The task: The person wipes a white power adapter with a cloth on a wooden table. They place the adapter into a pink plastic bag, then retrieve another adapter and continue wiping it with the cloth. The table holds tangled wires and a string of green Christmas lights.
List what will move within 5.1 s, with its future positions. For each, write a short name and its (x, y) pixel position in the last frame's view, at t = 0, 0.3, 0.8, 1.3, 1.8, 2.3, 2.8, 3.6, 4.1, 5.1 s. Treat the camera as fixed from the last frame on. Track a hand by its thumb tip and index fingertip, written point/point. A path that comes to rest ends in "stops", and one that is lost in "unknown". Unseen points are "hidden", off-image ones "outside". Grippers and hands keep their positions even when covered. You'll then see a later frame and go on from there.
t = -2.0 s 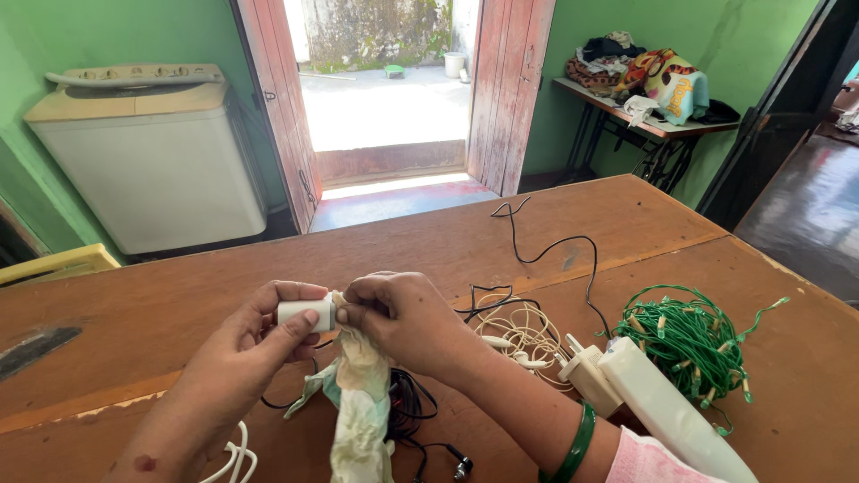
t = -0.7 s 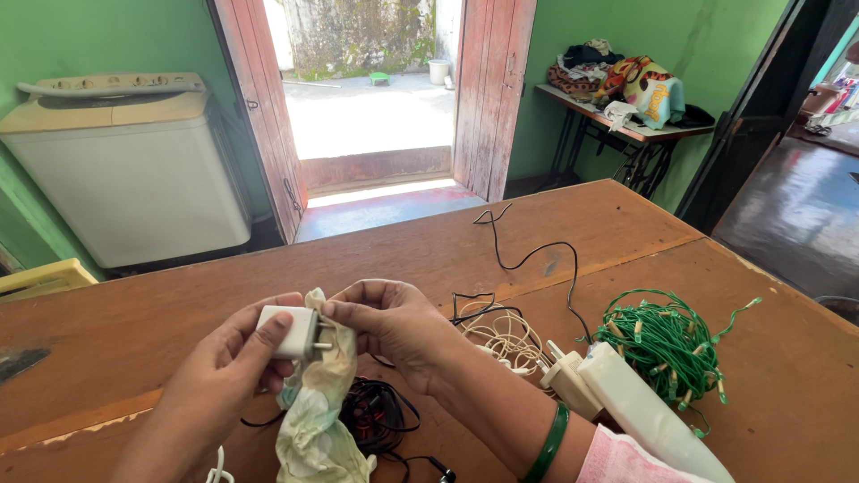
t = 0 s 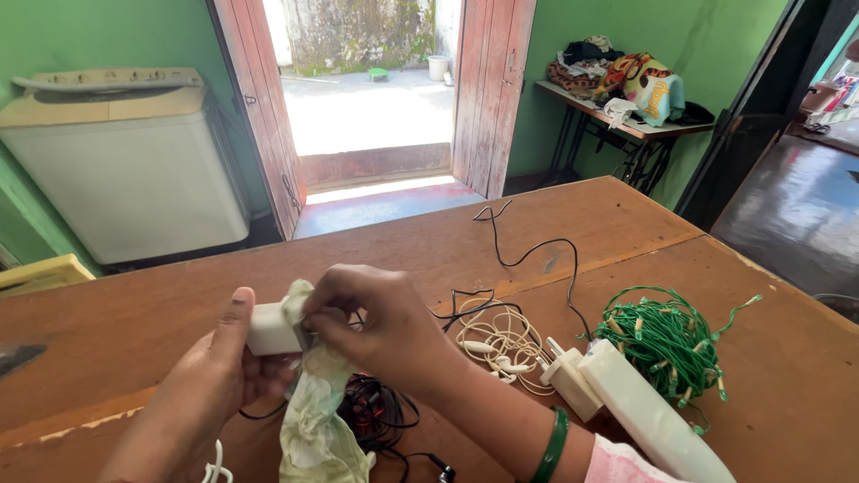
white power adapter: (277, 329) (286, 327) (277, 324) (273, 308) (273, 307) (281, 313) (278, 303) (290, 310) (301, 308) (298, 309)
pale green stained cloth: (317, 400) (318, 402) (319, 395) (342, 371) (333, 389) (327, 390) (328, 387) (336, 396) (331, 387) (328, 397)
left hand: (240, 306)/(287, 341) (262, 314)/(295, 318) (271, 318)/(285, 309) (259, 313)/(286, 288) (251, 302)/(277, 302) (252, 304)/(283, 311) (243, 301)/(270, 313) (278, 309)/(292, 308) (316, 315)/(308, 286) (312, 317)/(298, 302)
right hand: (316, 320)/(315, 311) (319, 323)/(321, 313) (324, 312)/(323, 302) (353, 274)/(346, 269) (327, 297)/(308, 287) (329, 309)/(301, 291) (317, 313)/(344, 245) (308, 313)/(336, 240) (322, 296)/(342, 227) (332, 312)/(340, 253)

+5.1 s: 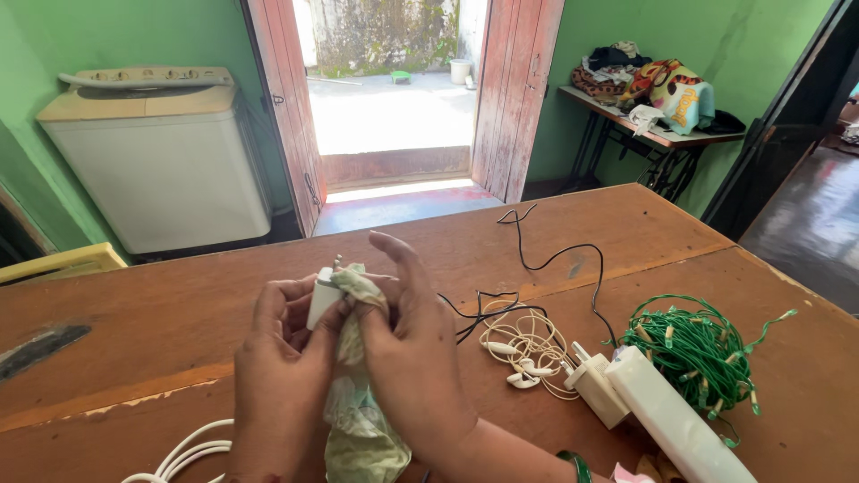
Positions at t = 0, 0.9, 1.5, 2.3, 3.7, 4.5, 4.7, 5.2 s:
white power adapter: (326, 298) (328, 302) (338, 300) (335, 284) hidden (365, 302) (335, 297) (313, 289)
pale green stained cloth: (354, 386) (350, 381) (352, 376) (339, 373) (367, 363) (385, 332) (363, 335) (340, 346)
left hand: (340, 306)/(326, 291) (349, 310)/(321, 281) (352, 308)/(329, 272) (335, 296)/(331, 273) (358, 292)/(363, 258) (384, 306)/(372, 259) (356, 293)/(336, 258) (330, 291)/(314, 253)
right hand: (361, 302)/(371, 244) (358, 299)/(375, 226) (390, 269)/(372, 245) (346, 284)/(363, 239) (380, 269)/(329, 287) (408, 263)/(360, 268) (398, 254)/(343, 260) (386, 263)/(333, 274)

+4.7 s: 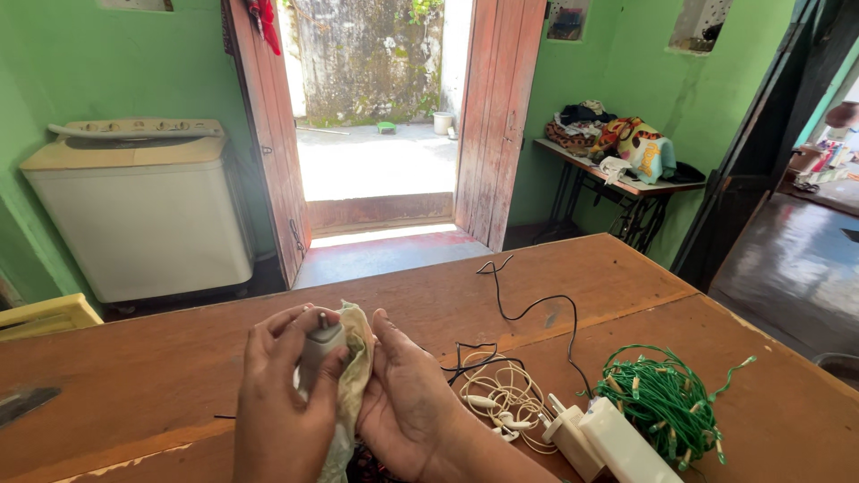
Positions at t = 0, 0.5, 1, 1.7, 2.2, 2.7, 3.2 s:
white power adapter: (322, 354) (301, 346) (354, 360) (364, 368) (351, 357) (284, 354) (217, 407)
pale green stained cloth: (349, 392) (327, 403) (360, 411) (370, 425) (359, 408) (313, 434) outside
left hand: (343, 350)/(324, 316) (318, 348)/(303, 312) (363, 366)/(356, 328) (378, 371)/(360, 328) (360, 367)/(338, 325) (285, 359)/(290, 339) (198, 410)/(183, 372)
right hand: (383, 310)/(331, 318) (372, 319)/(320, 331) (376, 309)/(328, 340) (384, 311)/(355, 339) (384, 322)/(351, 333) (333, 361)/(324, 348) (270, 405)/(274, 366)

